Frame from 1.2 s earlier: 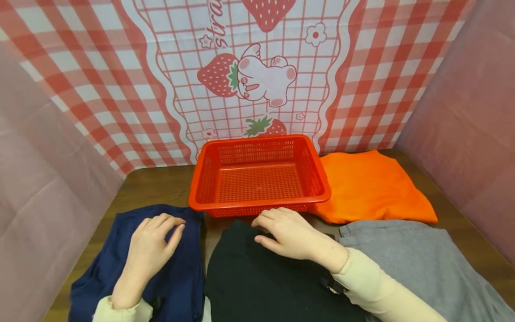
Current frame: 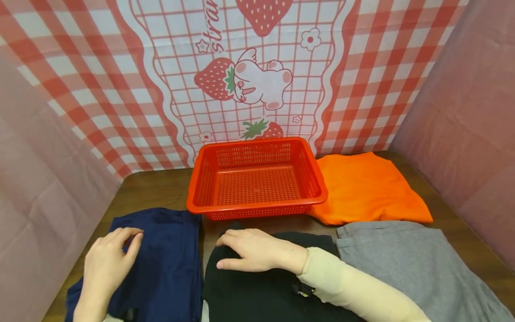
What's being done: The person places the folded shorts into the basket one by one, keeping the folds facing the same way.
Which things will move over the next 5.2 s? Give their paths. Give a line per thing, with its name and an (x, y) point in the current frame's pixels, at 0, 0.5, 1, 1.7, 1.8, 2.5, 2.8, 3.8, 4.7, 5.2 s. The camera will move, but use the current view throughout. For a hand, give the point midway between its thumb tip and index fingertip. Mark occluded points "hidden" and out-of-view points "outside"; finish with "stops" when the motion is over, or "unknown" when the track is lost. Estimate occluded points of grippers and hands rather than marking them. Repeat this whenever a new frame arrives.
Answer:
navy blue folded shorts: (145, 271) (145, 271) (145, 271) (145, 271) (145, 271) (145, 271) (153, 269) (155, 268) (154, 270) (150, 272)
left hand: (148, 234) (137, 236) (127, 235) (113, 245) (115, 247) (110, 260) (116, 255) unknown
right hand: (222, 254) (210, 258) (200, 250) (197, 248) (199, 248) (201, 247) (199, 248) (188, 264) (189, 256) (179, 258)

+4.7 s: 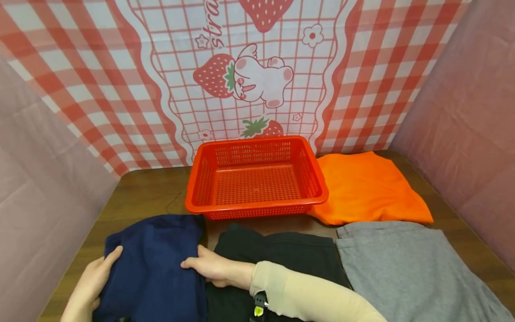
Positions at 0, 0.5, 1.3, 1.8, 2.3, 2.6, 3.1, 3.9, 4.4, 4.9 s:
navy blue folded shorts: (151, 273) (147, 275) (132, 277) (129, 271) (134, 262) (141, 255) (156, 237) (180, 219) (201, 207) (212, 192)
left hand: (128, 251) (125, 250) (94, 250) (91, 244) (94, 238) (99, 234) (114, 221) (147, 209) (175, 198) (185, 183)
right hand: (188, 257) (178, 259) (168, 263) (168, 257) (173, 246) (181, 234) (195, 211) (212, 196) (230, 181) (241, 167)

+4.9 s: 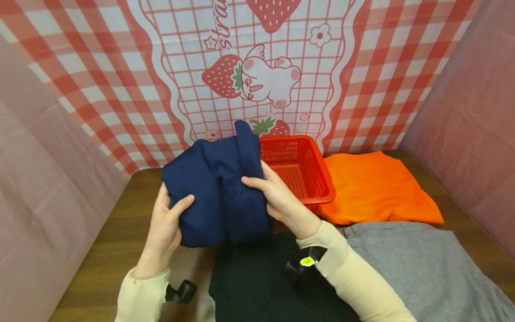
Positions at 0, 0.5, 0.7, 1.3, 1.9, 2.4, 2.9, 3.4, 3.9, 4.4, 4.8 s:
navy blue folded shorts: (219, 191) (229, 191) (233, 190) (243, 191) (255, 185) (257, 174) (258, 167) (258, 162) (258, 164) (260, 170) (261, 172)
left hand: (193, 181) (199, 178) (202, 178) (207, 175) (217, 167) (219, 156) (222, 148) (221, 146) (224, 150) (227, 157) (226, 162)
right hand: (248, 166) (260, 161) (263, 162) (279, 159) (291, 154) (292, 146) (294, 141) (293, 139) (293, 142) (293, 149) (292, 155)

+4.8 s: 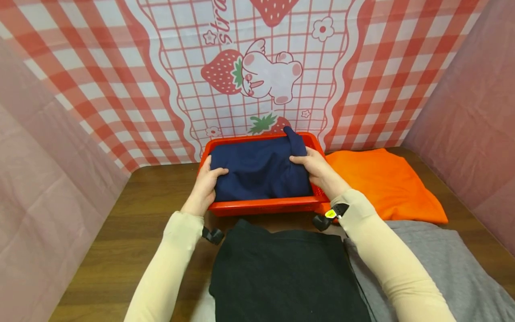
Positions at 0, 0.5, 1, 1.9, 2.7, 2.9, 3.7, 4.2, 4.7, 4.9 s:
left hand: (227, 160) (228, 160) (232, 162) (232, 168) (234, 174) (238, 180) (237, 200) (235, 187) (247, 192) (247, 193)
right hand: (293, 153) (294, 154) (294, 155) (294, 163) (301, 161) (298, 165) (292, 177) (294, 176) (295, 180) (296, 183)

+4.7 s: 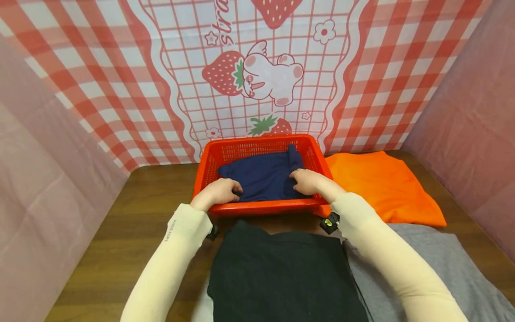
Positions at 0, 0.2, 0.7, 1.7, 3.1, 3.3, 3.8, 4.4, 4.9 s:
left hand: (246, 194) (247, 194) (248, 198) (246, 194) (238, 204) (238, 211) (241, 226) (238, 232) (235, 231)
right hand: (295, 182) (296, 185) (296, 189) (300, 179) (303, 193) (306, 201) (308, 215) (309, 225) (310, 232)

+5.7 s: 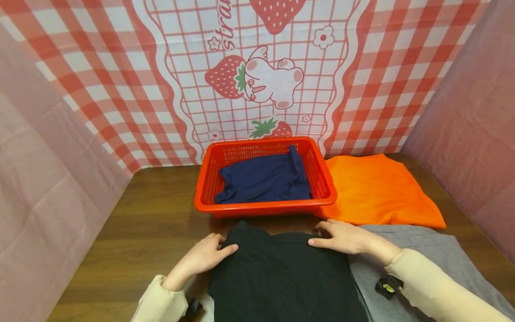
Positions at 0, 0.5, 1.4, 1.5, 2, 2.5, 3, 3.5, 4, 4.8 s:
left hand: (238, 245) (244, 243) (248, 237) (247, 236) (242, 240) (245, 248) (246, 253) (243, 252) (244, 265) (252, 269)
right hand: (316, 236) (310, 241) (309, 240) (310, 238) (309, 237) (314, 244) (323, 242) (323, 248) (324, 255) (320, 258)

